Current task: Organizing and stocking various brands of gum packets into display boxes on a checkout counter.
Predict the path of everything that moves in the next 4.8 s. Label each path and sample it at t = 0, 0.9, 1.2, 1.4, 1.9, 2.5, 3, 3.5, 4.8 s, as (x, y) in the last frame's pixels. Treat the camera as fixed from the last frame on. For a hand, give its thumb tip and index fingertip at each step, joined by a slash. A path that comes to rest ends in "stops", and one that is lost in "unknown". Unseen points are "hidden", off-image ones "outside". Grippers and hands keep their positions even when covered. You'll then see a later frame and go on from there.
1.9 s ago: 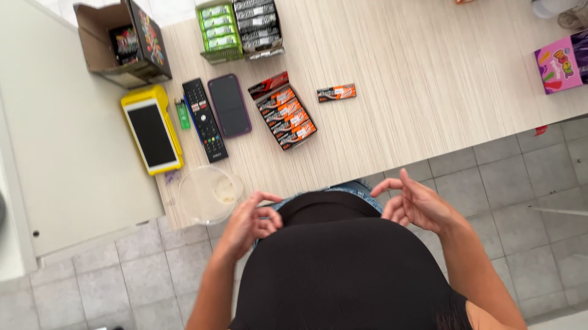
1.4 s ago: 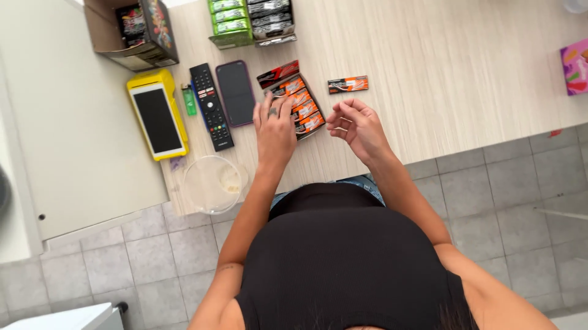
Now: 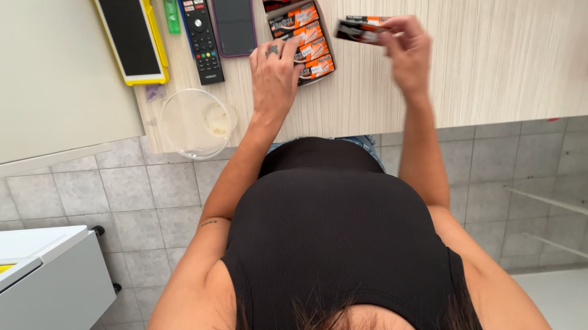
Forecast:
orange and black gum packet: (362, 33) (371, 30) (380, 22) stops
orange and black gum packet: hidden (319, 42) (357, 57) (383, 58) (382, 53) (385, 46) (395, 26) stops
orange and black gum packet: hidden hidden hidden hidden hidden (363, 55) (399, 68) (378, 68) (391, 39)
left hand: (301, 68)/(299, 40) (300, 61)/(306, 53) (331, 61)/(334, 54) (298, 38)/(302, 24) (280, 27)/(289, 12) (342, 58)/(349, 51) (367, 80)/(384, 67) (343, 55)/(352, 52) (309, 42)/(311, 17)
right hand: (379, 32)/(380, 27) (386, 31)/(392, 30) (355, 60)/(361, 43) (385, 58)/(395, 42) (371, 60)/(389, 47) (374, 53)/(392, 36) (391, 81)/(402, 48) (377, 72)/(396, 67) (329, 30)/(323, 18)

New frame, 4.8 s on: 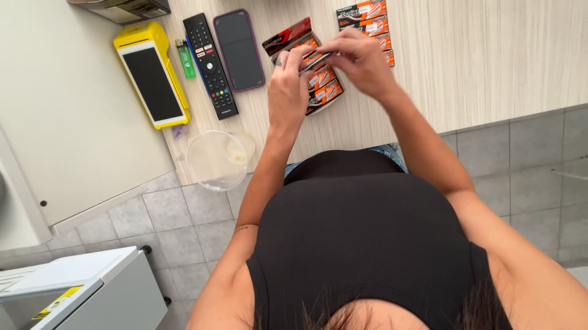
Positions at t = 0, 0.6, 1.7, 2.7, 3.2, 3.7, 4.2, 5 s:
orange and black gum packet: (315, 61) (361, 13) (362, 8) stops
orange and black gum packet: hidden hidden hidden hidden hidden (380, 83) (385, 68) (378, 85)
left hand: (309, 69)/(307, 48) (304, 91)/(299, 84) (314, 107)/(309, 94) (304, 93)/(297, 76) (301, 95)/(296, 77) (353, 85)/(351, 80) (317, 99)/(316, 93) (355, 87)/(356, 76)
right hand: (326, 57)/(319, 48) (372, 5)/outside (384, 27)/(395, 19) (381, 39)/(385, 35) (373, 44)/(374, 39) (366, 85)/(370, 57) (395, 63)/(404, 43) (382, 54)/(397, 22)

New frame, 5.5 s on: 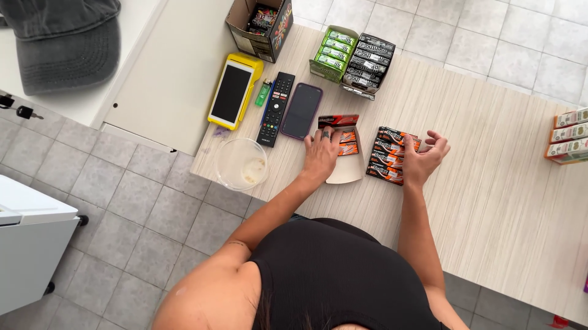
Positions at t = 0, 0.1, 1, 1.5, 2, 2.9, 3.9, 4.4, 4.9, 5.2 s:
orange and black gum packet: (400, 138) (399, 139) (397, 141) (397, 141) (397, 141) (397, 141) (398, 137) (396, 140) (341, 153) (339, 164)
orange and black gum packet: (345, 137) (344, 137) (356, 150) (393, 155) (394, 162) stops
orange and black gum packet: (345, 149) (345, 149) (345, 149) (344, 157) (367, 161) (339, 164) (343, 171) (344, 173) stops
left hand: (337, 150)/(340, 134) (334, 148)/(338, 134) (352, 150)/(354, 144) (331, 165)/(339, 148) (356, 165)/(360, 157) (336, 176)/(335, 178) (337, 176)/(337, 173) stops
right hand: (407, 136)/(428, 133) (406, 136)/(426, 134) (364, 155)/(370, 144) (408, 157)/(417, 154) (369, 166)/(382, 148) (345, 166)/(344, 160) (400, 148)/(404, 142) (389, 142)/(396, 138) (342, 150)/(342, 147) (341, 160)/(342, 158)

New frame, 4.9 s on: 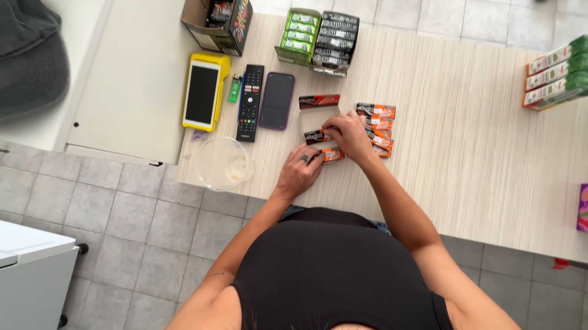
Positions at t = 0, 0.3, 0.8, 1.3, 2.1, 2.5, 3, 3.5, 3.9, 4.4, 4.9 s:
orange and black gum packet: (376, 110) (376, 110) (376, 110) (376, 110) (376, 110) (376, 110) (373, 111) (316, 105) (306, 116) (308, 121) (314, 120)
orange and black gum packet: (322, 135) (321, 146) (315, 148) stops
orange and black gum packet: (379, 138) (379, 138) (372, 134) (370, 135) (310, 137) stops
right hand: (324, 132)/(324, 129) (325, 143)/(326, 140) (374, 131)/(377, 118) (370, 143)/(372, 130) (319, 133)/(314, 127) (338, 115)/(335, 116) (373, 113)/(374, 105) (328, 104)/(324, 102) (310, 111)/(305, 111) (307, 119)/(303, 116) (324, 112)/(322, 113)

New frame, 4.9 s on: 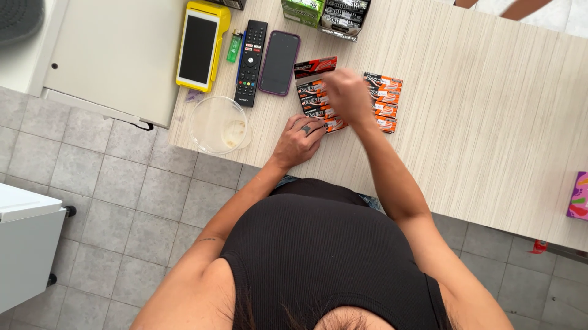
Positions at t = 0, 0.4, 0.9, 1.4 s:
orange and black gum packet: (383, 82) (381, 82) (384, 72) (327, 120)
right hand: (329, 81)/(327, 81) (386, 85)/(388, 77) (384, 76)/(388, 73) (328, 119)/(327, 118)

